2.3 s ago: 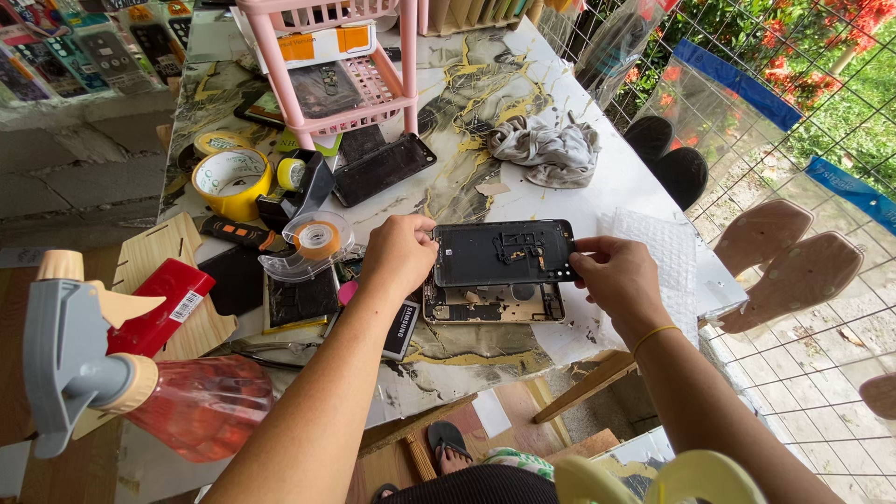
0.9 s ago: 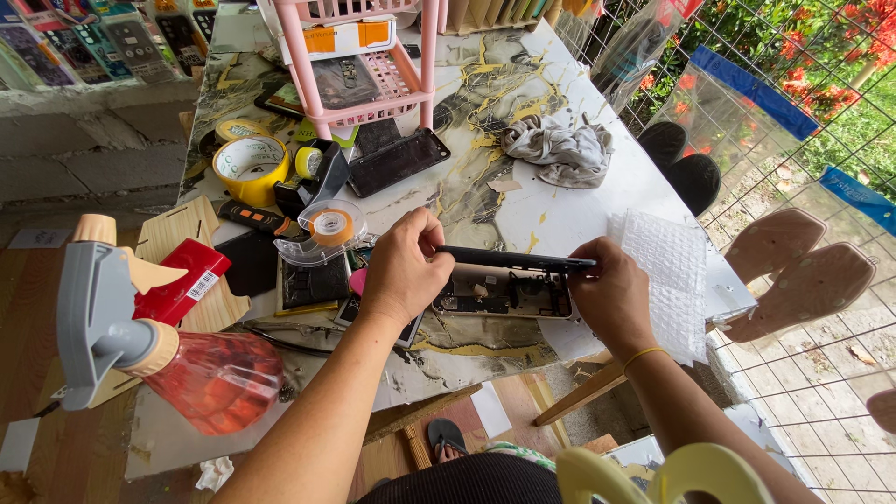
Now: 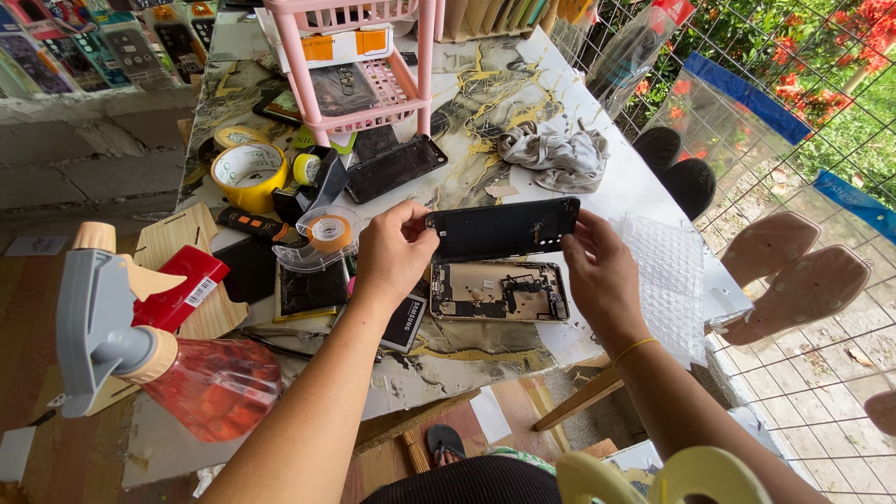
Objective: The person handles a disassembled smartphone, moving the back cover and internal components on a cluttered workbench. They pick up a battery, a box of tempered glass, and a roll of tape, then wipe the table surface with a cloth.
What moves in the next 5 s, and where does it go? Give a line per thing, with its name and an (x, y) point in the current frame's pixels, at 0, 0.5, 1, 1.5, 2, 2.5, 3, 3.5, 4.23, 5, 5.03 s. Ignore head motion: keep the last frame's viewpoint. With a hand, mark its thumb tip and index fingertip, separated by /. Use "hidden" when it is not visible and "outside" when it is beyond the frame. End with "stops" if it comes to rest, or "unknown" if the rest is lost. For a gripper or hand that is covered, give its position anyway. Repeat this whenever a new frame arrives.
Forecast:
black phone mid-frame: (501, 230) (493, 215) (476, 220) (492, 227) (533, 226) (532, 227) (575, 216) stops
black phone screen panel: (396, 168) (401, 163) (456, 165) (491, 215) (535, 234) (540, 224) (583, 213) stops
flat black phone battery: (375, 143) (375, 143) (375, 143) (375, 143) (375, 143) (375, 143) (375, 143) (375, 143) (358, 149) (458, 173) (445, 167)
left hand: (431, 231)/(433, 225) (374, 192)/(379, 183) (419, 205)/(428, 196) (463, 229)/(458, 220) (460, 241)/(455, 216) (431, 221)/(435, 203) (436, 197)/(446, 167) (371, 178)/(366, 160) (354, 170)/(348, 159) (442, 166)/(444, 167) (438, 165)/(444, 166)
right hand: (565, 235)/(570, 211) (554, 206)/(553, 198) (539, 213)/(539, 203) (540, 208)/(536, 199) (595, 229)/(597, 224) (604, 217)/(598, 203) (641, 194)/(637, 188) (411, 149)/(414, 144) (360, 166)/(391, 143) (470, 176)/(475, 161) (461, 181)/(464, 168)

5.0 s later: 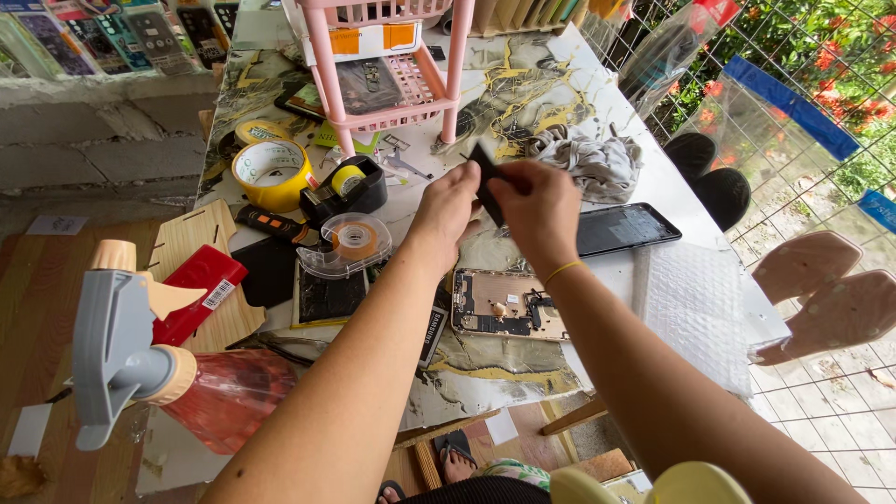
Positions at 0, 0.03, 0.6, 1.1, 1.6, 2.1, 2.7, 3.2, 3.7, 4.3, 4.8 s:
flat black phone battery: (487, 182) (474, 176) (449, 192) (451, 192) (434, 177) (547, 181) (601, 221) stops
black battery pack with yellow edge: (329, 297) (329, 297) (329, 297) (329, 297) (329, 297) (329, 297) (329, 297) (329, 297) (301, 296) (299, 286) (362, 218)
clear dispenser with orange tape: (351, 242) (351, 242) (351, 242) (351, 242) (351, 242) (351, 242) (351, 242) (351, 242) (349, 237) (404, 199) (404, 199)
left hand: (469, 173)/(470, 173) (465, 172)/(470, 172) (440, 162)/(444, 163) (440, 177)/(442, 189) (418, 157)/(415, 165) (532, 192)/(513, 184) (591, 256)/(568, 219) (358, 187)/(350, 179) (290, 288)/(237, 268) (306, 279)/(279, 250) (322, 221)/(325, 218)
right hand: (499, 186)/(505, 170) (490, 191)/(493, 177) (467, 189)/(465, 183) (464, 178)/(468, 184) (458, 158)/(450, 155) (557, 183)/(560, 187) (621, 229)/(639, 226) (387, 183)/(400, 178) (345, 263)/(324, 228) (328, 266)/(326, 231) (379, 202)/(379, 198)

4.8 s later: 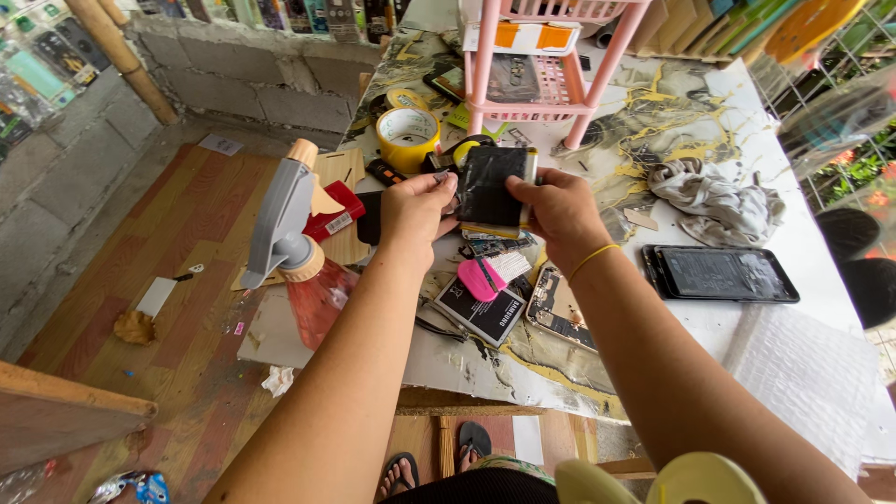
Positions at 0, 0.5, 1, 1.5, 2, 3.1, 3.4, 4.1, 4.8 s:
black battery pack with yellow edge: (496, 189) (658, 230) (621, 217) (620, 207) (641, 201) (742, 277) (728, 274) stops
left hand: (458, 182)/(460, 180) (612, 312)/(614, 295) (605, 217)/(597, 207) (603, 198)/(604, 187) (613, 195)/(620, 176) (733, 262)/(733, 241) (684, 234)/(689, 220) (541, 209)/(521, 157) (399, 233)/(410, 223)
right hand: (514, 180)/(513, 177) (684, 220)/(682, 214) (677, 213)/(656, 208) (686, 208)/(680, 200) (704, 194)/(694, 199) (757, 279)/(764, 294) (751, 267)/(789, 261) (613, 185)/(618, 186) (254, 192)/(272, 171)

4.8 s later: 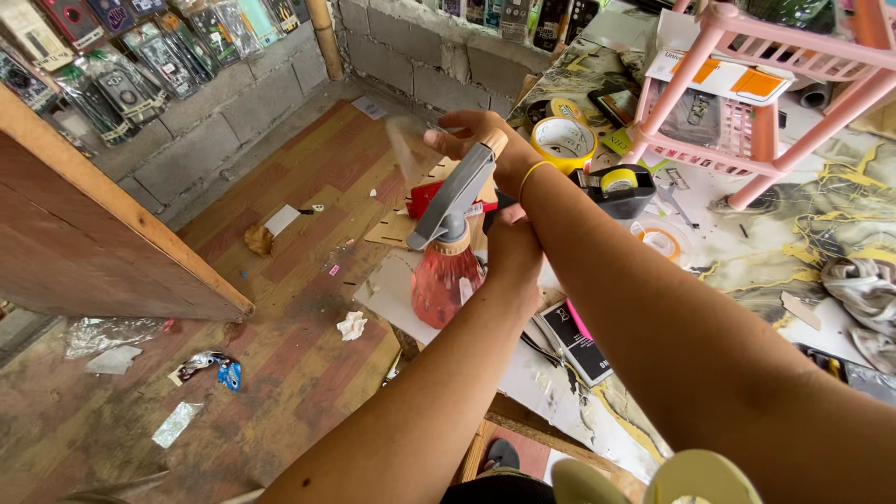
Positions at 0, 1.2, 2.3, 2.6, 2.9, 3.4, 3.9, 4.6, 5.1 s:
blue circuit board: hidden (657, 268) (722, 387) stops
left hand: (542, 220)/(555, 214) (648, 261)/(641, 242) (647, 246)/(648, 252) (631, 242)/(627, 251) (672, 256)/(668, 258) (730, 276)/(721, 275) (743, 188)/(745, 194) (745, 199)/(750, 198) (742, 334)/(730, 327)
right hand: (433, 138)/(448, 124) (690, 267)/(697, 260) (756, 330)/(763, 322) (756, 282)/(762, 275) (771, 274)/(777, 267) (726, 216)/(734, 211) (800, 249)/(805, 257) (763, 342)/(769, 344) (765, 219)/(774, 218)

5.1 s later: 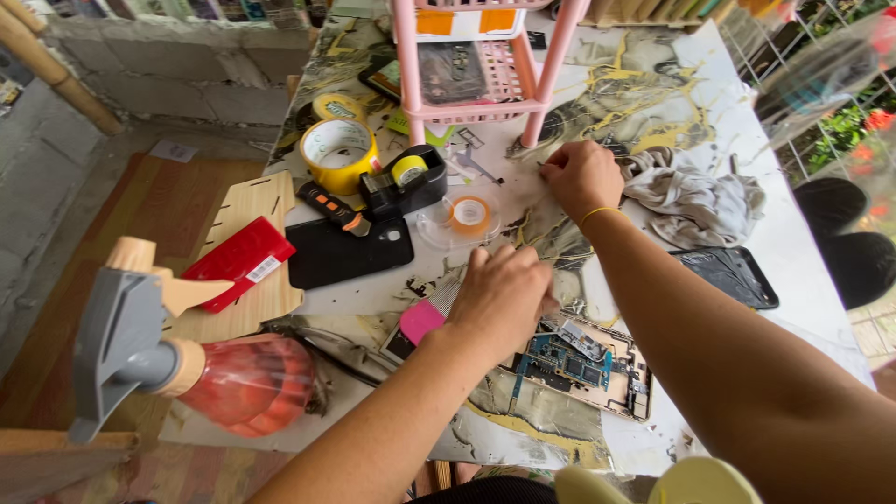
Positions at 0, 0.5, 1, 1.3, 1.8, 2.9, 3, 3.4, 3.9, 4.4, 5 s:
left hand: (552, 301)/(542, 297) (527, 214)/(527, 204) (563, 276)/(559, 270) (548, 324)/(541, 314) (594, 212)/(598, 207) (450, 147)/(456, 141) (467, 135)/(469, 136) (462, 148)/(467, 152) (483, 150)/(485, 158) (522, 204)/(517, 206) (507, 258)/(503, 258)
right hand: (545, 170)/(552, 165) (573, 161)/(571, 177) (614, 251)/(616, 250) (652, 224)/(653, 215) (647, 219)/(648, 223) (502, 154)/(508, 153) (519, 150)/(521, 150) (524, 160)/(523, 154) (538, 172)/(540, 178) (551, 290)/(553, 292) (532, 228)/(533, 222)

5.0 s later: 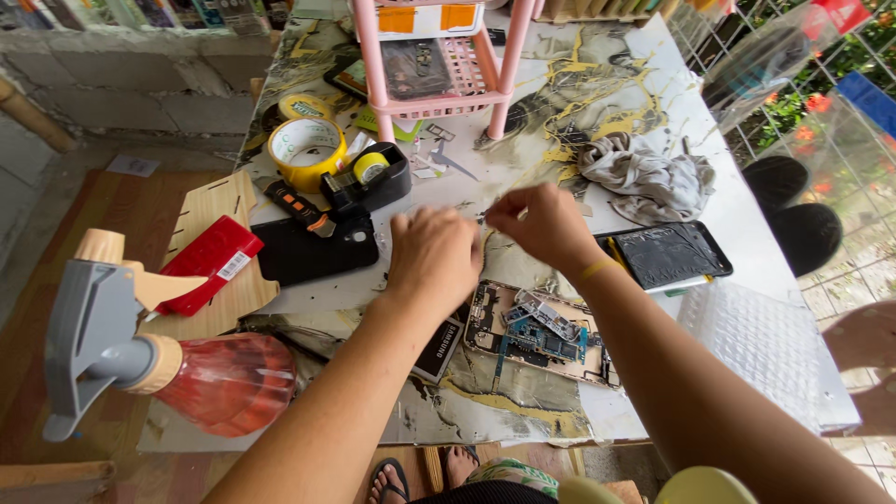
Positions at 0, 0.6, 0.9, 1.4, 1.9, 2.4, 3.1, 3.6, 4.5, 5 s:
pink plastic tiered rack: (435, 50) (435, 50) (435, 50) (435, 50) (435, 50) (435, 50) (435, 50) (435, 50) (433, 4) outside
left hand: (470, 254)/(467, 254) (396, 165)/(400, 169) (396, 164)/(402, 165) (400, 128)/(407, 136) (404, 131)/(405, 134) (386, 145)/(388, 149) (387, 171)/(384, 163) (380, 157)/(377, 155) (395, 60)/(397, 46) (448, 25)/(450, 12)
right hand: (492, 222)/(492, 216) (432, 153)/(436, 148) (457, 168)/(468, 166) (516, 289)/(517, 286) (486, 230)/(494, 230) (442, 160)/(435, 148) (427, 146)/(425, 142) (407, 140)/(417, 138) (486, 53)/(487, 50) (559, 11)/(557, 13)

